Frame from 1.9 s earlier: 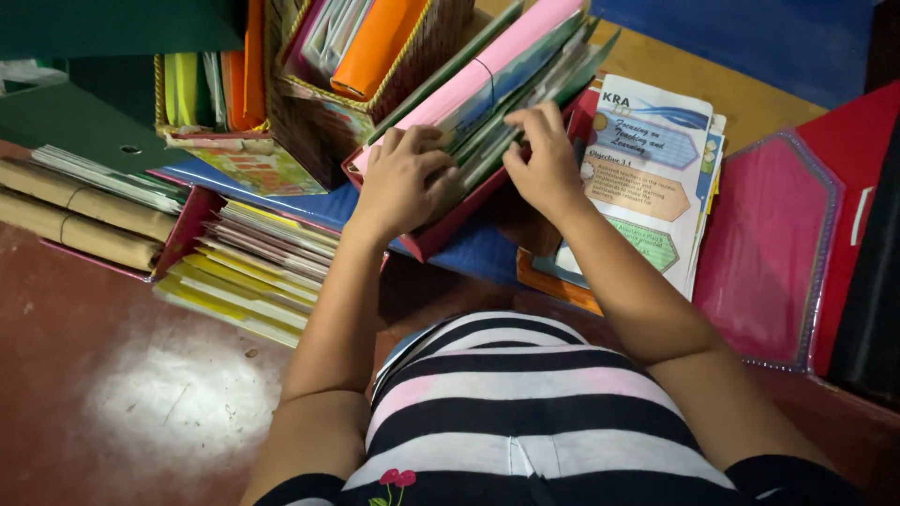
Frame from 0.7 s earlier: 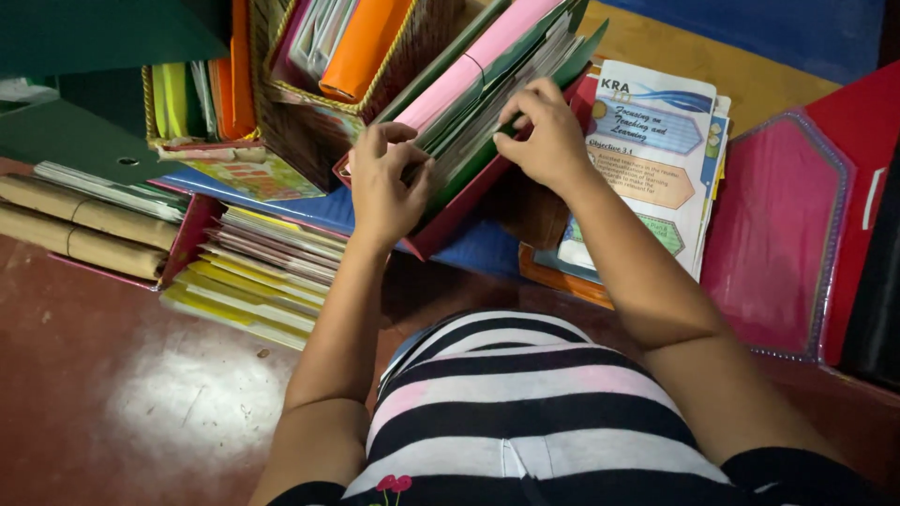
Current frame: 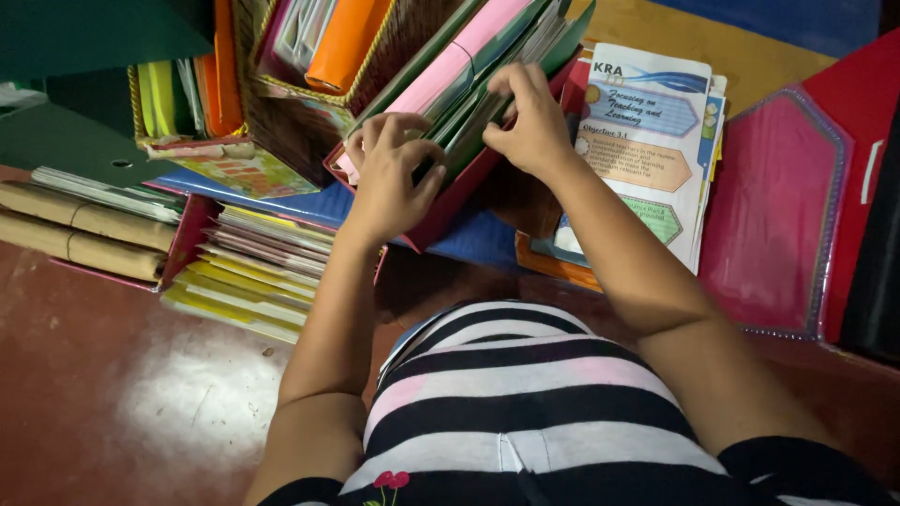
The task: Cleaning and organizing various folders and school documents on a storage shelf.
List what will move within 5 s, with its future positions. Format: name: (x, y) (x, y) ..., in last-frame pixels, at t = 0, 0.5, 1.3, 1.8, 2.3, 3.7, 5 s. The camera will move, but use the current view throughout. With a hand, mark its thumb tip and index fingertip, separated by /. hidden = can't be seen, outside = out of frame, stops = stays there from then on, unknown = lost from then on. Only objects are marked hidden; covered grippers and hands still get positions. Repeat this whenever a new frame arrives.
green folder with KRA cover: (484, 87) (482, 91) (487, 94) (499, 92) (492, 95) (431, 61) (417, 72)
brown cleaning cloth: (523, 202) (523, 202) (523, 202) (523, 202) (523, 202) (523, 202) (552, 137)
left hand: (441, 175)/(440, 162) (441, 178)/(444, 143) (459, 172)/(452, 164) (452, 187)/(448, 168) (460, 166)/(448, 158) (475, 114)/(457, 92) (531, 178)/(542, 131)
right hand: (494, 127)/(493, 91) (494, 130)/(483, 101) (502, 130)/(500, 116) (504, 134)/(498, 109) (510, 123)/(498, 99) (498, 67)/(503, 65) (536, 172)/(535, 135)

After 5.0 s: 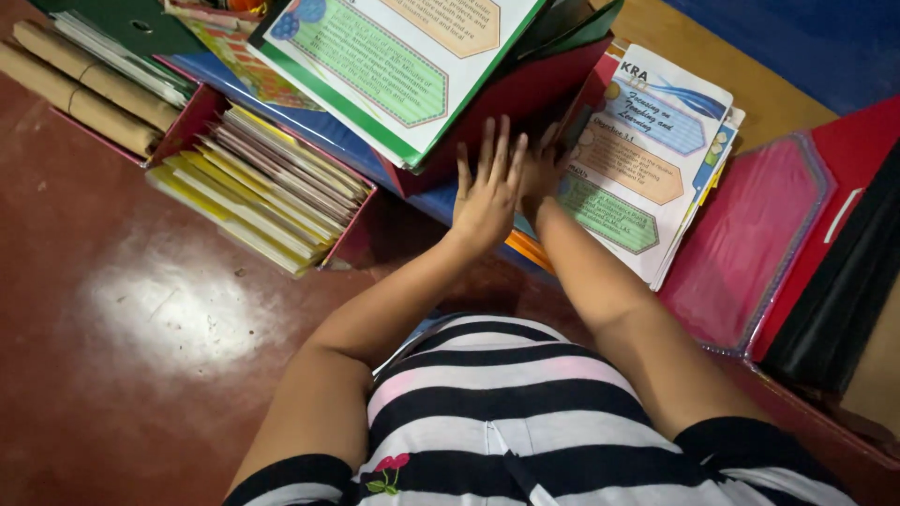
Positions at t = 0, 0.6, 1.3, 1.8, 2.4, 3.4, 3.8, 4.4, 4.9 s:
green folder with KRA cover: (408, 42) (408, 42) (395, 9) outside outside (392, 14) (393, 14) (406, 22) (380, 7)
brown cleaning cloth: (541, 141) (519, 87) outside outside outside outside outside outside outside
left hand: (504, 179)/(525, 134) (483, 155)/(478, 77) (324, 58)/(299, 9) (277, 37)/outside (290, 28)/outside (312, 37)/outside (146, 2)/outside (213, 70)/(221, 44) (354, 109)/(346, 72)
right hand: (519, 172)/(527, 134) (519, 124)/(541, 59) outside (303, 96)/(286, 55) (286, 45)/(261, 4) outside (380, 44)/outside (403, 6)/outside outside

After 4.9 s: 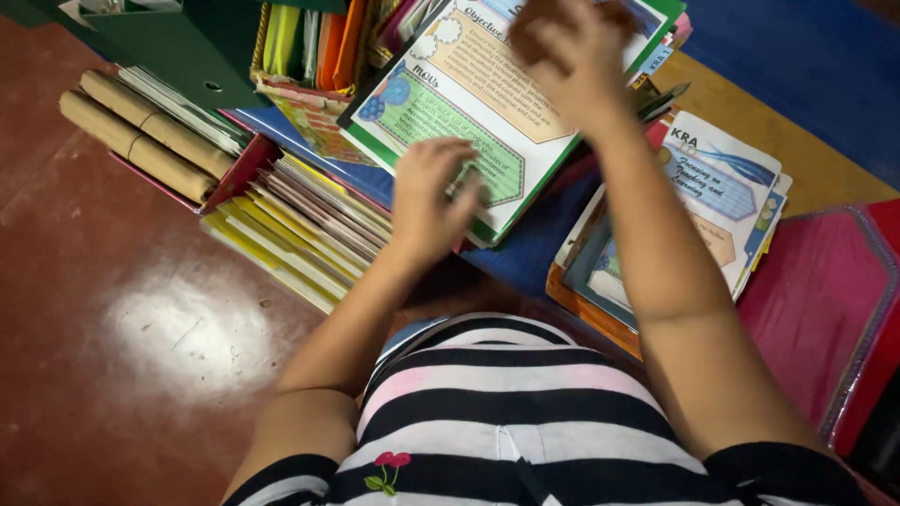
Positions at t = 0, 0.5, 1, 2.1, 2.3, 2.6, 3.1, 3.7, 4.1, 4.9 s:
green folder with KRA cover: (492, 87) (487, 73) (497, 56) (399, 57) (409, 58) (432, 48) (435, 56) (432, 54) (425, 53) (466, 74)
brown cleaning cloth: (560, 31) (512, 74) (698, 81) (449, 122) (495, 91) (549, 45) (492, 157) (638, 62) (620, 72) (644, 100)
pink-bordered KRA I sheets: hidden hidden hidden (543, 64) (594, 45) (631, 20) (630, 45) (600, 44) (550, 84) (568, 92)
left hand: (475, 182)/(474, 150) (517, 213)/(504, 159) (520, 181)/(534, 168) (398, 95)/(385, 56) (399, 108)/(395, 73) (395, 122)/(398, 87) (452, 100)/(455, 79) (571, 160)/(560, 104) (524, 190)/(500, 154) (540, 190)/(495, 173)
right hand: (539, 71)/(532, 32) (516, 122)/(498, 89) (706, 106)/(719, 78) (467, 176)/(445, 136) (496, 143)/(480, 110) (545, 107)/(529, 71) (518, 190)/(494, 163) (636, 99)/(676, 40) (619, 123)/(679, 47) (617, 140)/(670, 87)

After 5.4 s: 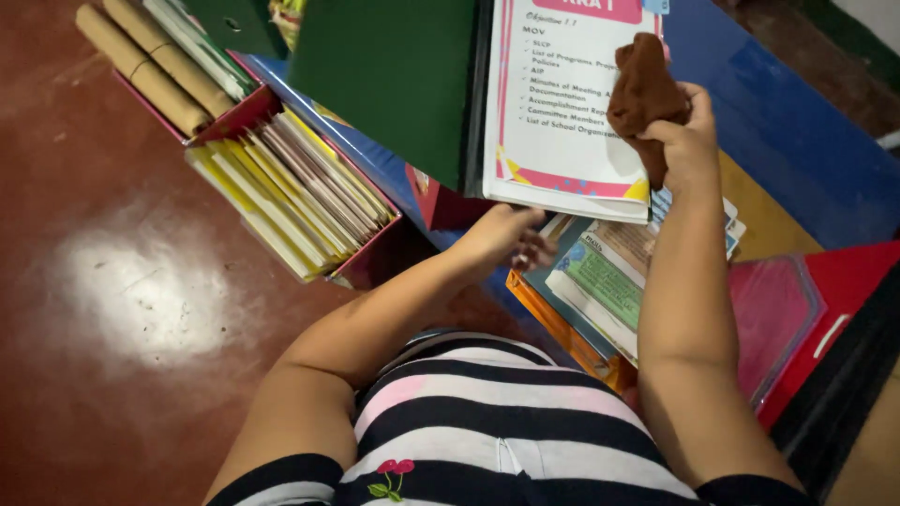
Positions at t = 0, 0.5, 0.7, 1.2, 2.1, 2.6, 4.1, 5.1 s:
green folder with KRA cover: (475, 91) (457, 90) (464, 91) (469, 97) (466, 115) stops
brown cleaning cloth: (644, 98) (622, 93) (630, 79) (654, 58) (466, 40) outside outside outside
pink-bordered KRA I sheets: (574, 91) (556, 88) (564, 77) (570, 74) (610, 102) stops
left hand: (535, 212)/(542, 225) (428, 158)/(421, 137) (431, 186)/(429, 186) (461, 215)/(453, 180) (364, 112)/(323, 29) outside unknown
right hand: (648, 132)/(666, 89) (622, 126)/(638, 83) (633, 120)/(648, 74) (649, 90)/(677, 56) (495, 96)/outside outside outside outside

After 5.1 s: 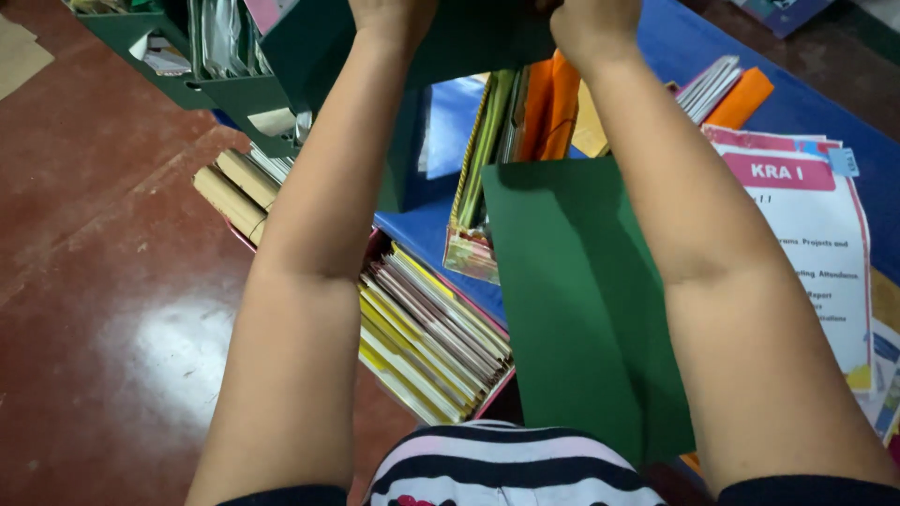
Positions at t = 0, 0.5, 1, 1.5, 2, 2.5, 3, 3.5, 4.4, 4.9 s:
green folder with KRA cover: (612, 302) (612, 302) (623, 335) (625, 333) (603, 321) (602, 311) (606, 297) (618, 299) (591, 301) (587, 319)
brown cleaning cloth: (546, 7) (528, 103) (650, 232) (636, 264) (609, 282) (578, 214) (511, 200) (513, 307) (572, 216) (595, 239)
dark green file holder: (422, 42) (361, 71) hidden hidden hidden hidden hidden hidden hidden hidden
left hand: (422, 6)/outside (485, 149)/(465, 91) (555, 306)/(548, 254) (536, 332)/(495, 287) (482, 323)/(464, 279) (476, 314)/(481, 288) (478, 316)/(481, 290) (472, 305)/(466, 282) (468, 339)/(459, 318) (463, 343)/(452, 305)
right hand: (548, 34)/(539, 13) (562, 135)/(581, 70) (659, 255)/(704, 203) (641, 303)/(636, 261) (618, 324)/(608, 287) (596, 250)/(574, 218) (539, 225)/(512, 206) (539, 344)/(511, 316) (594, 244)/(598, 236) (602, 283)/(604, 256)

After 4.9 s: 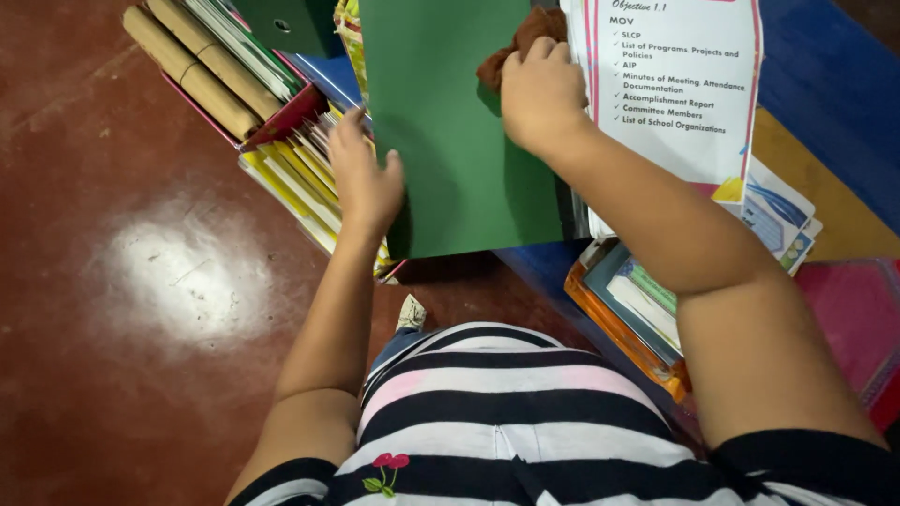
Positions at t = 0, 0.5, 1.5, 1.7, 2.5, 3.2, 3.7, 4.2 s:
green folder with KRA cover: (513, 134) (515, 121) (517, 161) (535, 162) (516, 144) (538, 121) (542, 114) (544, 116)
brown cleaning cloth: (523, 45) outside (484, 73) (424, 118) (526, 209) (656, 108) (754, 126) (756, 150)
pink-bordered KRA I sheets: (675, 82) (675, 82) (675, 82) (675, 82) (675, 82) (664, 117) (666, 113) (676, 120)
left hand: (388, 158)/(371, 112) (452, 167)/(471, 126) (400, 130)/(371, 98) (383, 132)/(379, 119) (388, 206)/(363, 174) (369, 129)/(361, 95) (594, 136)/(576, 131) (595, 171)/(578, 145)
right hand: (530, 97)/(532, 66) outside (502, 64)/(507, 52) (451, 157)/(430, 122) (537, 249)/(514, 216) (644, 137)/(710, 81) (753, 137)/(768, 112) (766, 162)/(767, 135)

